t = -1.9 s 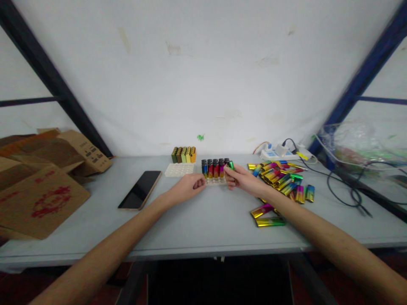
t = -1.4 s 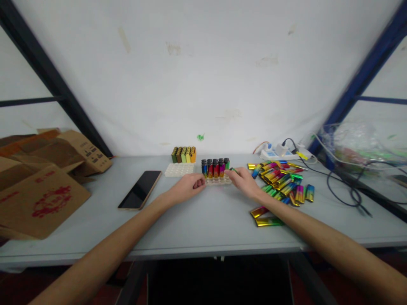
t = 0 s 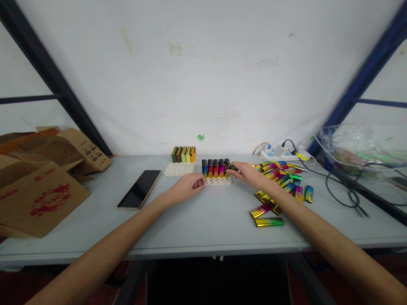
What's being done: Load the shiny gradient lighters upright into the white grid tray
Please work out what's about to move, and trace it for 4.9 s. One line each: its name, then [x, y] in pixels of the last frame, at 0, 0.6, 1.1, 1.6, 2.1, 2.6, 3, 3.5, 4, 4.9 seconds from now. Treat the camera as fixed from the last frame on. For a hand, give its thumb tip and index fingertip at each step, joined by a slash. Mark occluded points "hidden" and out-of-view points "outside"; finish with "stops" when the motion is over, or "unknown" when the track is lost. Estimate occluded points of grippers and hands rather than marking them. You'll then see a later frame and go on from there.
magenta-gold gradient lighter: hidden hidden hidden [249, 170] [241, 172] [242, 163] [236, 162] [241, 165] [235, 168] [211, 175]
left hand: [203, 186]/[203, 188] [203, 186]/[203, 188] [203, 186]/[203, 188] [204, 186]/[203, 188] [203, 186]/[203, 188] [204, 186]/[203, 188] [202, 187]/[203, 188] [202, 186]/[204, 187] [205, 186]/[204, 186] [211, 186]/[211, 162]
right hand: [226, 171]/[231, 173] [223, 173]/[234, 176] [246, 165]/[246, 162] [245, 170]/[245, 167] [241, 175]/[245, 174] [239, 162]/[244, 167] [235, 164]/[233, 165] [234, 160]/[243, 172] [227, 166]/[235, 174] [214, 176]/[210, 173]

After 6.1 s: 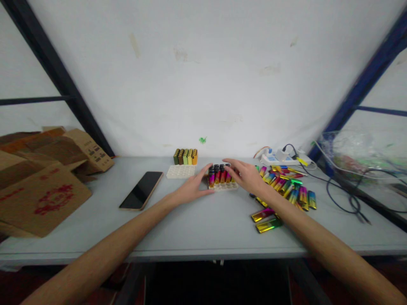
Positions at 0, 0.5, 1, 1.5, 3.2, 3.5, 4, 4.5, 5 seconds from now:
silver-gold gradient lighter: [257, 169] [258, 172] [247, 164] [241, 166] hidden [234, 171] [233, 176] [233, 173] [224, 178]
left hand: [214, 191]/[212, 164] [212, 190]/[208, 163] [210, 191]/[204, 163] [212, 189]/[208, 170] stops
right hand: [227, 169]/[223, 162] [251, 180]/[249, 173] [243, 170]/[244, 167] [239, 160]/[237, 169] unknown

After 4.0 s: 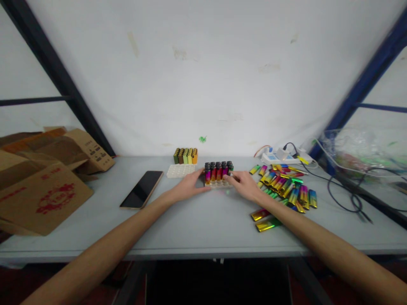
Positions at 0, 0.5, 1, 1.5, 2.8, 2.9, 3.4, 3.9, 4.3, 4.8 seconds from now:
silver-gold gradient lighter: [233, 175] [232, 172] [224, 177] [215, 178] stops
green-gold gradient lighter: [254, 169] [254, 169] [254, 169] [254, 169] [254, 169] [254, 169] [251, 169] [248, 157] [241, 158] [230, 166]
right hand: [225, 176]/[236, 184] [225, 172]/[228, 176] [222, 179]/[221, 179] [217, 178]/[217, 180] [239, 163]/[237, 161] [249, 164]/[248, 163] [244, 173]/[245, 170] [255, 149]/[256, 156] [246, 157]/[250, 156] [235, 169]/[229, 164]

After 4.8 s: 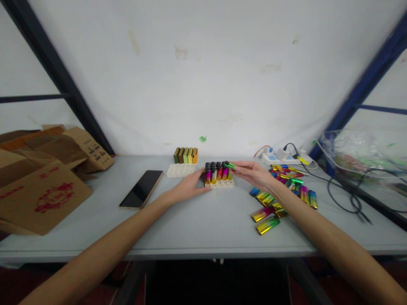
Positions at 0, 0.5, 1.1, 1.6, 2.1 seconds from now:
green-gold gradient lighter: [231, 166] [235, 167] [239, 173] [232, 176] [225, 178]
right hand: [235, 169]/[230, 164] [237, 165]/[234, 166] [236, 166]/[241, 178] [231, 165]/[229, 180] [224, 174]/[225, 174]

